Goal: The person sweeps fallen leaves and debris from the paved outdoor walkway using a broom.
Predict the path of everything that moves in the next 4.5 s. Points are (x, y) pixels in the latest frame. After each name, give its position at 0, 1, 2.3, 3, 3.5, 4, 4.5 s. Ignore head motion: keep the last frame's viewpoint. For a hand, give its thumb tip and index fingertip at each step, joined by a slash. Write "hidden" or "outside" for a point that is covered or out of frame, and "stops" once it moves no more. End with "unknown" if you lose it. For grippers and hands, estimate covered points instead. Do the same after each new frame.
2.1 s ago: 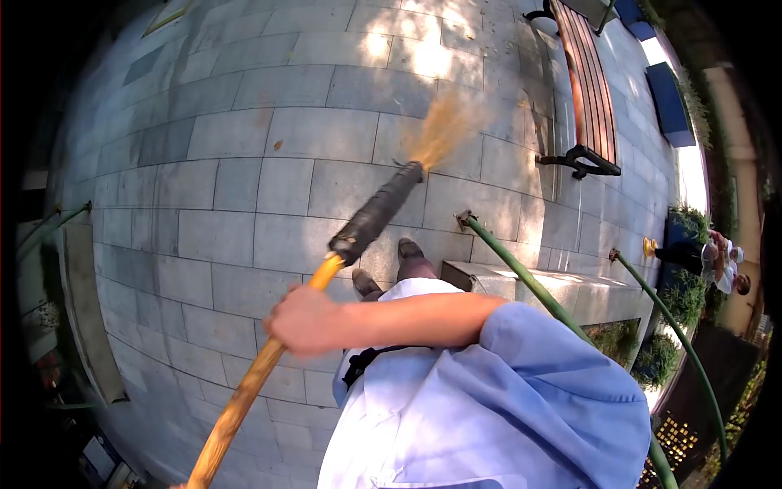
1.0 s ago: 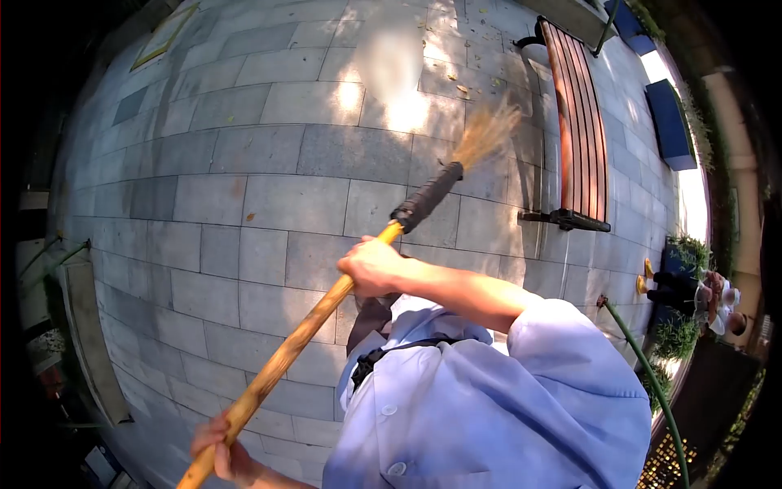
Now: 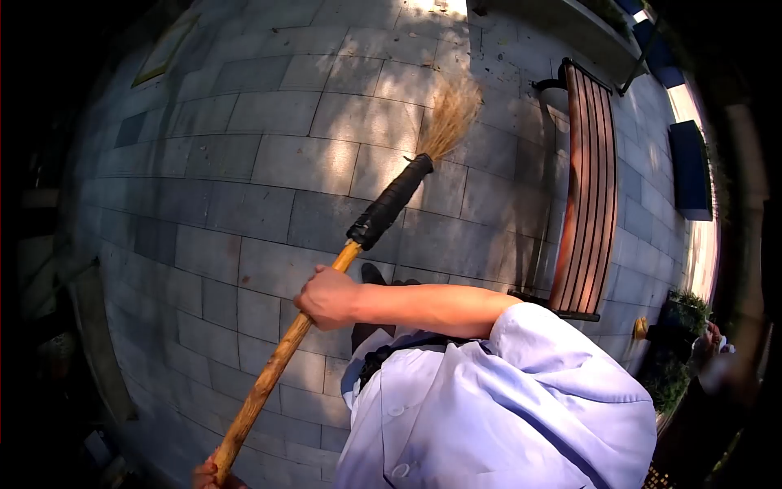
straw broom with wooden handle: (346, 258) hidden (528, 37) outside outside outside hidden

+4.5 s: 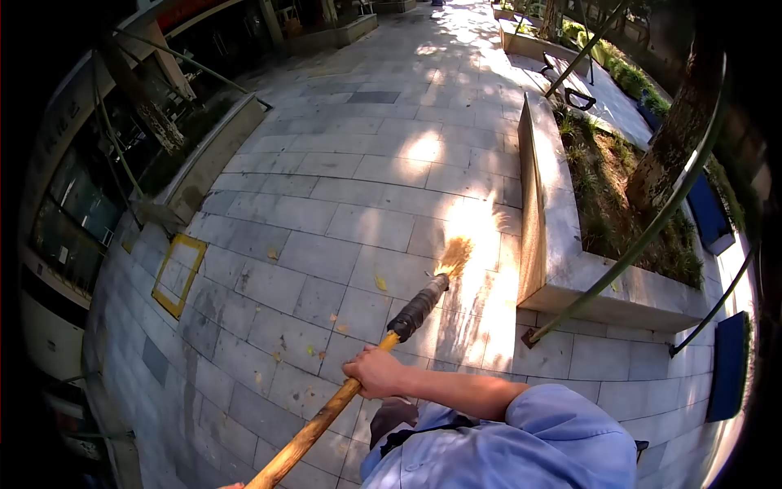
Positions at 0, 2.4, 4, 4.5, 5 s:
straw broom with wooden handle: hidden (386, 79) (415, 58) (441, 59) (459, 45)

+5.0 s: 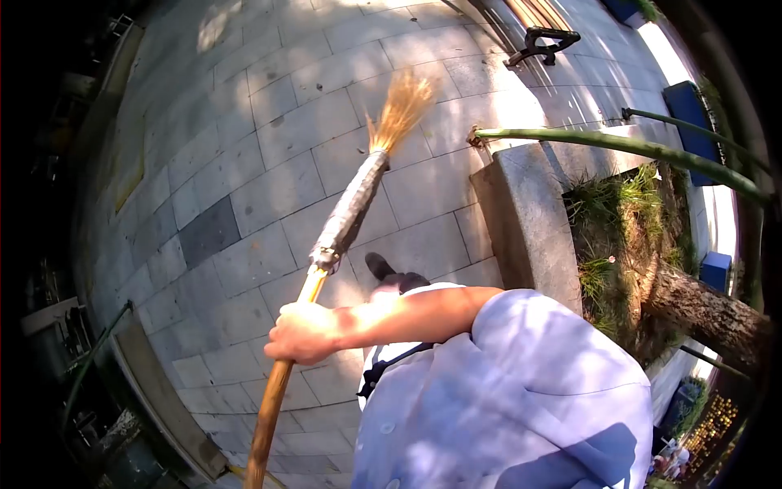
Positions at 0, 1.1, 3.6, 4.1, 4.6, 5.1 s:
straw broom with wooden handle: (314, 284) (448, 120) (502, 41) (487, 69) (449, 53) (407, 41)
left hand: outside (89, 211)/(114, 213) outside (351, 61)/(352, 61) unknown
right hand: (297, 335)/(298, 329) (403, 126)/(408, 124) (445, 67)/(452, 71) (486, 101)/(483, 97) unknown

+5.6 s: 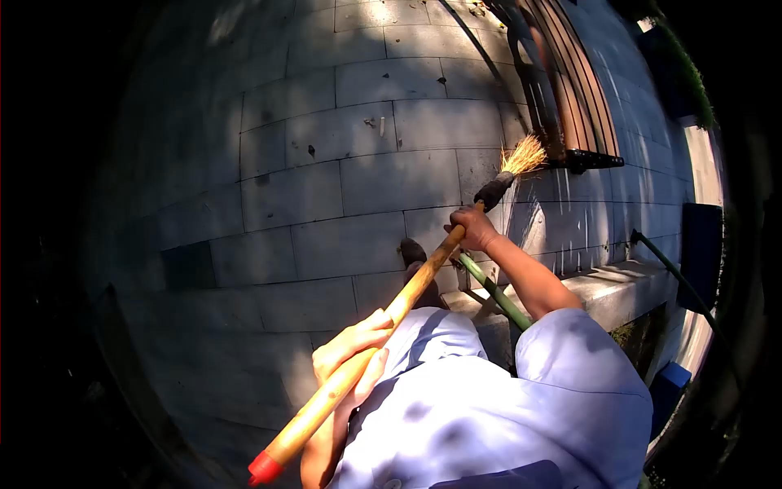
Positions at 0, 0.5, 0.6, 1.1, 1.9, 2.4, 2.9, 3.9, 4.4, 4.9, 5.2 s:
straw broom with wooden handle: (434, 263) (314, 251) (357, 263) (302, 364) (392, 224) (240, 68) (367, 4) (451, 9) outside outside outside
left hand: (383, 357)/(381, 341) outside outside outside (313, 299)/(313, 279) (145, 170)/(140, 175) (260, 0)/outside (340, 55)/(336, 66) outside/(476, 1) outside outside
right hand: (446, 232)/(454, 228) (306, 318)/(305, 308) (346, 325)/(343, 317) (324, 373)/(315, 368) (434, 192)/(434, 185) (240, 136)/(237, 132) (404, 34)/(403, 30) (445, 31)/(445, 32) (445, 20)/(442, 21) outside outside

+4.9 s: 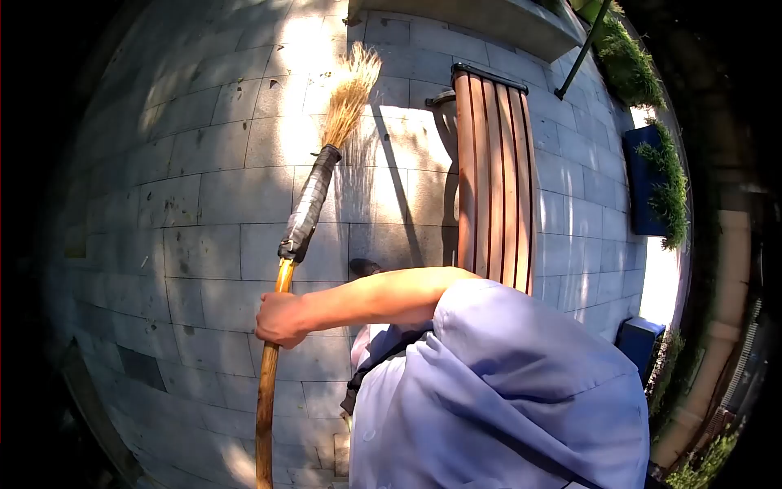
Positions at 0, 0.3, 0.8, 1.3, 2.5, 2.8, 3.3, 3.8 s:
straw broom with wooden handle: (285, 276) (351, 217) (224, 169) (275, 148) outside outside outside outside
left hand: outside (299, 332)/(290, 318) (273, 360)/(258, 362) (199, 228)/(197, 221) unknown
right hand: (283, 337)/(281, 332) (370, 203)/(366, 203) (233, 206)/(231, 206) (313, 138)/(311, 135) (170, 22)/(169, 21) outside outside outside

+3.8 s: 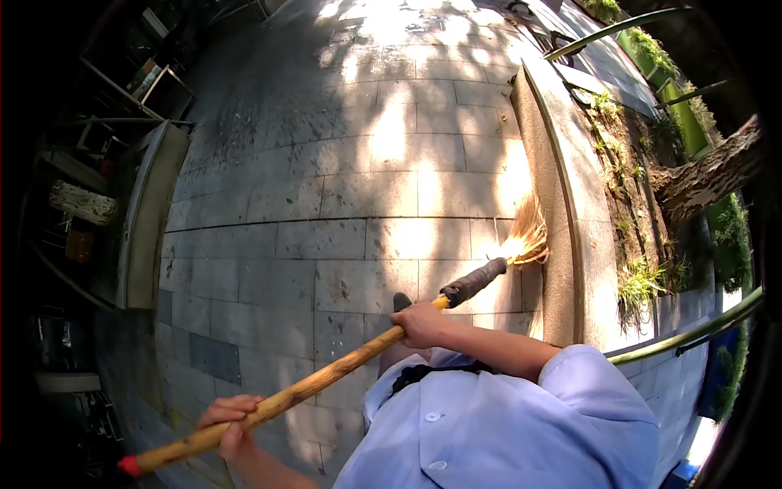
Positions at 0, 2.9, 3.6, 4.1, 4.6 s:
straw broom with wooden handle: (389, 337) outside (561, 487) outside outside
left hand: (239, 423)/(240, 414) (157, 479)/(170, 483) outside outside outside
right hand: (403, 337)/(402, 328) outside (547, 473)/(549, 472) outside outside

